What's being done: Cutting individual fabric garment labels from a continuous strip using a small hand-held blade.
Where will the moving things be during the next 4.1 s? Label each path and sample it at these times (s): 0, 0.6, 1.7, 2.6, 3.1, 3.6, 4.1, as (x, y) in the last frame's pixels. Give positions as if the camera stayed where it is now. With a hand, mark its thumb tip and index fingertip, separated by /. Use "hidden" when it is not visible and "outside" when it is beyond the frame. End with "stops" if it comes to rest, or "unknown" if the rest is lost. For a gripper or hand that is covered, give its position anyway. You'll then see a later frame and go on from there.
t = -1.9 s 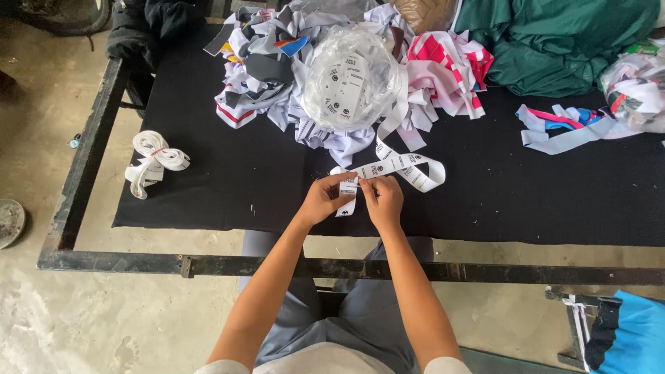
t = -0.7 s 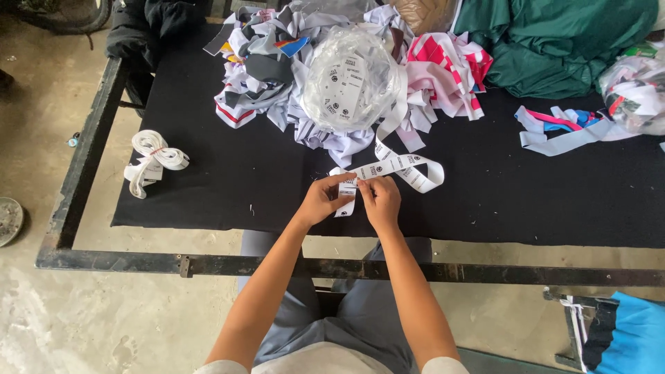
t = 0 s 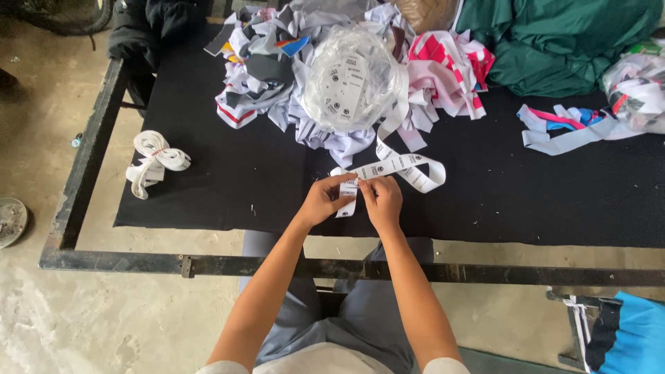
left hand: (351, 199)/(354, 177) (351, 199)/(354, 175) (350, 200)/(354, 178) (351, 200)/(353, 177) (353, 201)/(357, 178) (352, 200)/(355, 175) (350, 191)/(343, 166)
right hand: (358, 180)/(366, 192) (360, 180)/(368, 190) (359, 180)/(368, 192) (358, 180)/(367, 190) (355, 181)/(363, 191) (365, 178)/(369, 191) (387, 178)/(380, 182)

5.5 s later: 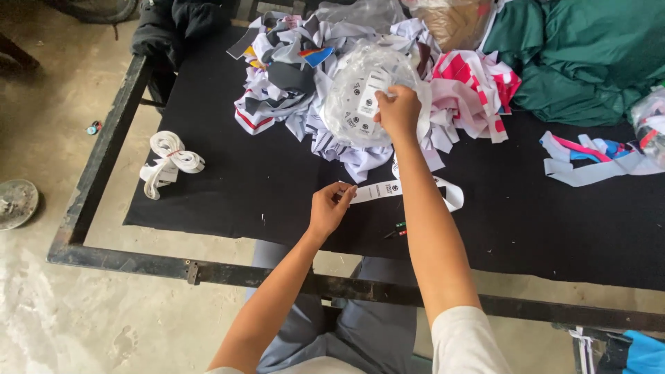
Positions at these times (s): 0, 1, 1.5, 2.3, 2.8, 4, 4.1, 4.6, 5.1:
long white printed label strip: (393, 188) (394, 191) (377, 182) (361, 180) (368, 195) (380, 204) (382, 203) (376, 206) (376, 192)
left hand: (353, 189)/(353, 192) (308, 171)/(297, 174) (358, 203)/(357, 181) (341, 187)/(342, 174) (346, 195)/(349, 203) (366, 209)/(364, 204) (364, 207)/(362, 204) (354, 202)/(355, 201) (345, 189)/(346, 193)
right hand: (377, 95)/(384, 92) (404, 191)/(407, 186) (340, 221)/(341, 218) (357, 209)/(359, 212) (379, 199)/(379, 185) (387, 215)/(394, 187) (390, 212)/(397, 187) (392, 211)/(388, 210) (360, 220)/(368, 205)

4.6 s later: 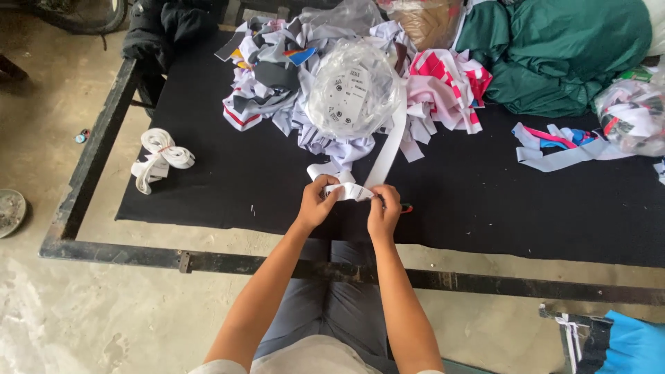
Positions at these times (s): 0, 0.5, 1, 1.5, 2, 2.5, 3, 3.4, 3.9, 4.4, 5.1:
long white printed label strip: (359, 192) (359, 177) (363, 184) stops
left hand: (339, 189)/(340, 188) (330, 177)/(331, 181) (340, 181)/(342, 184) stops
right hand: (375, 197)/(371, 195) (344, 202)/(351, 187) (327, 208)/(333, 177) (333, 206)/(340, 176) stops

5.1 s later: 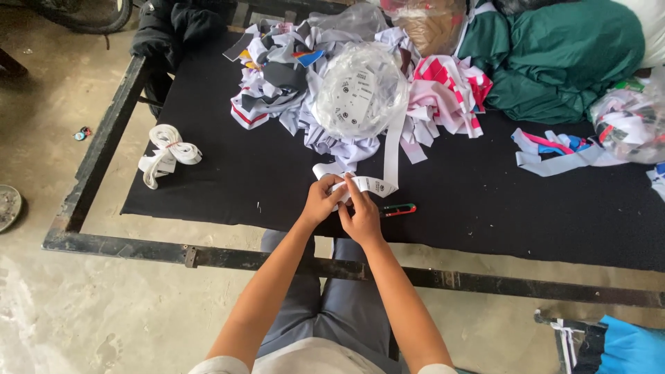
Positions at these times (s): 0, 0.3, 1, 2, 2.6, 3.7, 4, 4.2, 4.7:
long white printed label strip: (371, 185) (371, 184) (371, 184) (373, 186) (371, 184) (382, 175) (376, 179) (376, 174) (376, 181)
left hand: (348, 185)/(348, 186) (349, 185)/(348, 187) (349, 183)/(350, 187) (350, 186)/(350, 189) (350, 185)/(351, 187) (319, 164)/(321, 172) (332, 173)/(332, 177) (337, 176)/(339, 171) (346, 191)/(344, 182)
right hand: (340, 202)/(345, 175) (340, 202)/(345, 174) (341, 202)/(346, 176) (342, 204)/(348, 176) (342, 201)/(347, 175) (407, 187)/(428, 176) (335, 203)/(346, 178) (333, 206)/(336, 178) (376, 192)/(393, 168)

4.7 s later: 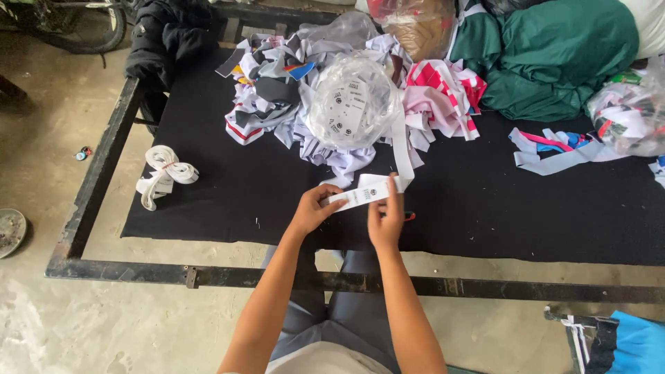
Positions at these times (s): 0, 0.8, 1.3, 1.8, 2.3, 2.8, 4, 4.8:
long white printed label strip: (374, 191) (403, 200) (380, 183) (381, 182) (399, 159) (383, 187) (392, 174) (387, 180)
green and red thread snips: (407, 216) (407, 216) (407, 216) (407, 216) (407, 216) (407, 216) (407, 216) (373, 208)
left hand: (344, 203)/(342, 193) (313, 183)/(311, 176) (319, 178)/(318, 173) (341, 195)/(340, 204) (322, 183)/(321, 195) (331, 184)/(333, 193) (342, 195)/(339, 187) (314, 178)/(316, 178)
right hand: (375, 201)/(390, 178) (427, 212)/(462, 206) (338, 217)/(342, 186) (346, 204)/(350, 178) (475, 140)/(482, 125) (383, 187)/(392, 170) (401, 195)/(401, 172) (371, 219)/(363, 207)

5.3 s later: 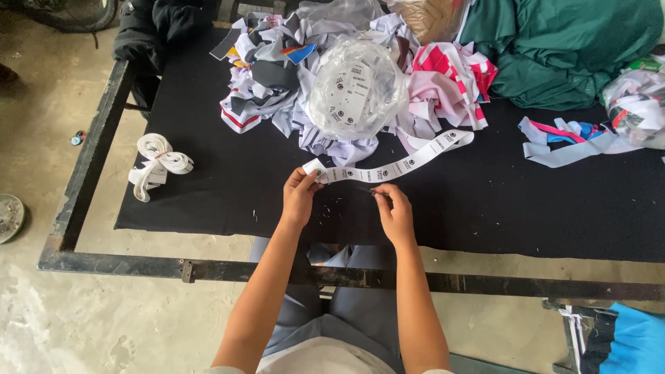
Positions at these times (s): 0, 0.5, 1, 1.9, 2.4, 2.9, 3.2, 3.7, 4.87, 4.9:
green and red thread snips: (376, 194) (373, 212) (382, 210) (371, 196) (370, 195) (364, 196) stops
left hand: (316, 171)/(315, 171) (351, 196)/(343, 179) (347, 193)/(345, 171) (342, 186)/(339, 171) (347, 197)/(347, 179) (352, 203)/(353, 187) stops
right hand: (377, 194)/(375, 191) (349, 207)/(355, 190) (362, 202)/(353, 200) (355, 193)/(364, 191) (363, 192)/(371, 199) (360, 194)/(367, 205) stops

